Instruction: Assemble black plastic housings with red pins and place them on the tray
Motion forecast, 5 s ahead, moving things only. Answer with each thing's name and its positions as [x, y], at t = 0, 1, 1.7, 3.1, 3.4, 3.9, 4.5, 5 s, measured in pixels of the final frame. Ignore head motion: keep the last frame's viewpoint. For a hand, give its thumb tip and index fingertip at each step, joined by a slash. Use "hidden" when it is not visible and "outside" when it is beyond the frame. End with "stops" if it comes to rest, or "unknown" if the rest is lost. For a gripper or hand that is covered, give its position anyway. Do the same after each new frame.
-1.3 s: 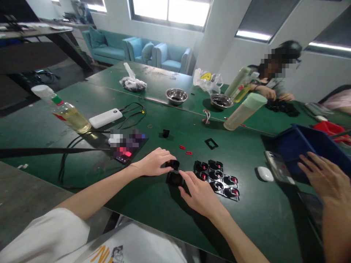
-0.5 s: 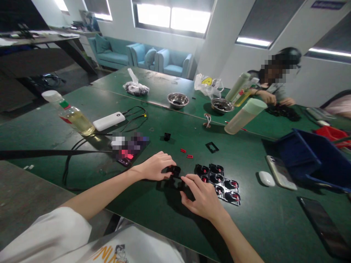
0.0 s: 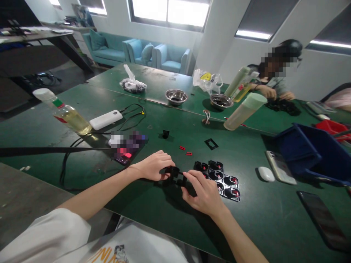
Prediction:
left hand: [167, 174]/[173, 169] [170, 177]/[174, 172] [175, 182]/[177, 168] [174, 180]/[175, 169] stops

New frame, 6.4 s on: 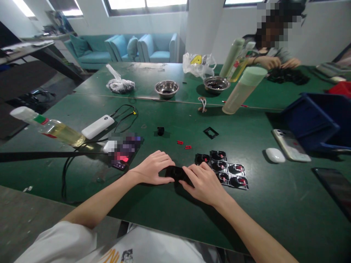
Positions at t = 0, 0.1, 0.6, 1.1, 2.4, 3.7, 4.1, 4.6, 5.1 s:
left hand: [174, 180]/[174, 168] [175, 181]/[174, 167] [176, 176]/[178, 168] [176, 176]/[177, 169] [175, 177]/[181, 166] [175, 177]/[181, 166] [175, 177]/[176, 171] stops

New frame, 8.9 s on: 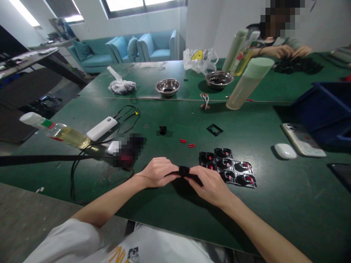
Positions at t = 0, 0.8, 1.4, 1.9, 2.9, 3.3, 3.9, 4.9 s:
black plastic frame plate: [184, 174] [184, 173] [185, 173] [185, 173] [178, 171] stops
left hand: [178, 175]/[179, 172] [178, 177]/[177, 172] [162, 146]/[154, 136] [167, 155]/[167, 152] [180, 175]/[180, 169] [177, 173]/[178, 167] [177, 175]/[179, 168] [181, 175]/[181, 166]
right hand: [188, 176]/[188, 175] [189, 176]/[188, 177] [189, 176]/[189, 176] [190, 174]/[190, 175] [193, 175]/[187, 178] [184, 180]/[186, 178] [191, 164]/[190, 162] [196, 138]/[195, 139]

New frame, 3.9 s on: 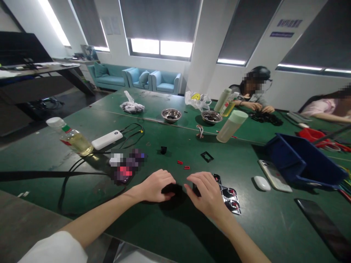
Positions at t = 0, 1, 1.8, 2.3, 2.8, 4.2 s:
right hand: [187, 183]/[186, 181] [192, 161]/[191, 162] [190, 167]/[190, 167] [192, 168]/[191, 169] [190, 165]/[188, 162] [190, 159]/[186, 162]

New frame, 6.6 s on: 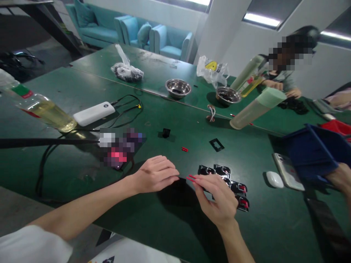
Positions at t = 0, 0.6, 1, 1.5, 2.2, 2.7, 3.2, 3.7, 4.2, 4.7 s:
black plastic frame plate: [180, 180] [178, 181] [177, 181] [175, 182] stops
red pin: [191, 178] [182, 180] [182, 180] [192, 179] [181, 187] [180, 189] stops
left hand: [177, 177]/[179, 176] [178, 179]/[179, 178] [178, 181]/[178, 178] [177, 196]/[177, 174] [173, 190]/[173, 178] stops
right hand: [197, 183]/[193, 182] [187, 185]/[183, 184] [186, 185]/[184, 179] [196, 184]/[196, 180] [184, 189]/[184, 186] [183, 191]/[182, 190] stops

